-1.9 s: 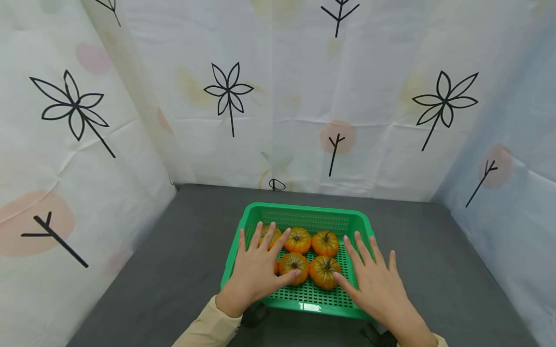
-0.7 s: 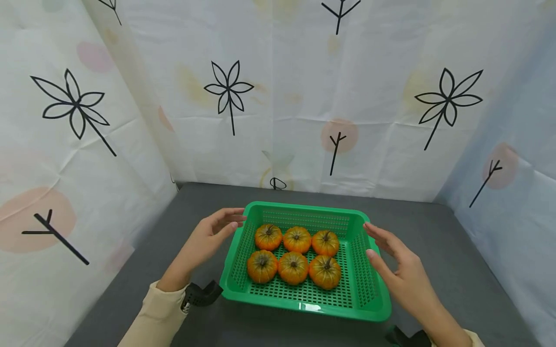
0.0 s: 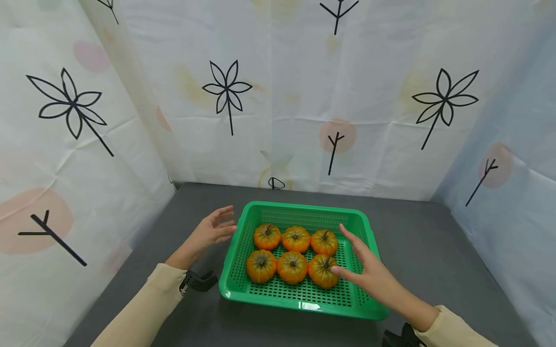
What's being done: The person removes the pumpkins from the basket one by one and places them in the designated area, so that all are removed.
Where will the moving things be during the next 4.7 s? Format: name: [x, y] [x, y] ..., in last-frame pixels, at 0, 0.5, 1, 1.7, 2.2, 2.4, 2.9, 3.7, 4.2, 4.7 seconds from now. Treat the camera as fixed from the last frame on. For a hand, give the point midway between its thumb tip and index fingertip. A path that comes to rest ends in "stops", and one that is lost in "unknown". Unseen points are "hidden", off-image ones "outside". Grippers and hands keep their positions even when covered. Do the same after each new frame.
small orange pumpkin: [324, 272] [324, 272] [324, 272] [324, 272] [324, 272] [324, 273] [325, 274] [323, 271] [332, 250] [363, 222]
left hand: [233, 218] [234, 226] stops
right hand: [334, 246] [328, 254] [326, 263] [324, 268] [322, 275] [321, 276] [321, 277] [320, 273] [329, 252] [361, 221]

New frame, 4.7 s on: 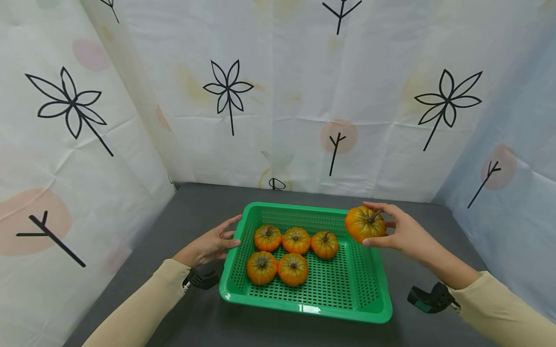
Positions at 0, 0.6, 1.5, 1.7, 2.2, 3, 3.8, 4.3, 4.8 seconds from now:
small orange pumpkin: [366, 225] [398, 209] [399, 229] [397, 232] [391, 240] [390, 241] hidden hidden [390, 241]
right hand: [363, 223] [396, 205] [397, 225] [394, 231] [390, 236] [389, 237] unknown

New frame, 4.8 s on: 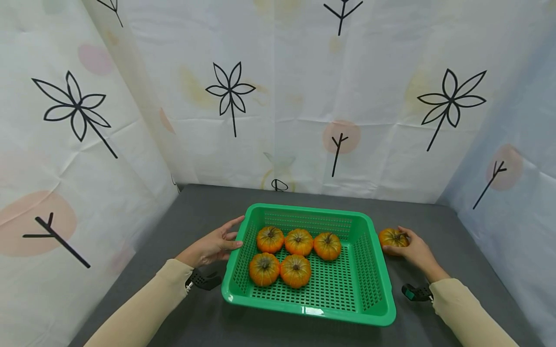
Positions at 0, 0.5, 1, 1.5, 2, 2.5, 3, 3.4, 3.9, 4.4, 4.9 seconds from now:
right hand: [392, 238] [392, 237] [392, 237] [401, 230] [408, 211] [388, 205] [350, 218] [320, 233] [299, 256] [295, 264] [291, 273]

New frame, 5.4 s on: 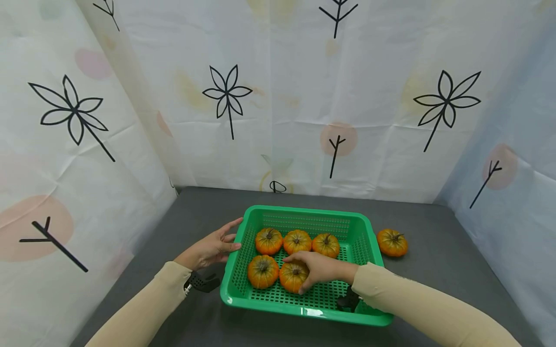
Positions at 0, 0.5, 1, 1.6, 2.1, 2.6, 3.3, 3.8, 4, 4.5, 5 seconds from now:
small orange pumpkin: [295, 277] [297, 275] [304, 249] [327, 221] [350, 213] [382, 210] [416, 222] [430, 231] [431, 234] [428, 245] [425, 251]
right hand: [289, 278] [291, 274] [299, 249] [324, 221] [349, 210] [381, 206] [416, 218] [430, 226] [431, 229] [427, 239] [423, 244]

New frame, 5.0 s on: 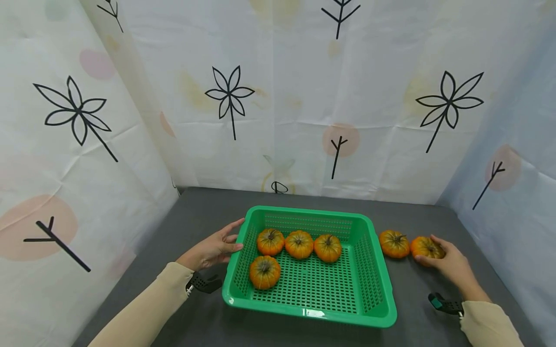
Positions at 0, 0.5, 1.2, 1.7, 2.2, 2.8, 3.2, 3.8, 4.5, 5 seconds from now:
right hand: [425, 245] [424, 246] [423, 246] [423, 246] [423, 244] [420, 216] [383, 208] [319, 218] [272, 251] [263, 263]

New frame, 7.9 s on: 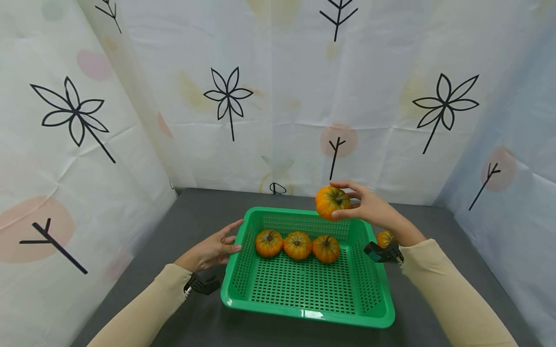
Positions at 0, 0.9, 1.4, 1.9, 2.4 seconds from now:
small orange pumpkin: [333, 203] [405, 203] [437, 217] [458, 235] [466, 250]
right hand: [330, 200] [407, 196] [437, 208] [463, 227] [472, 242]

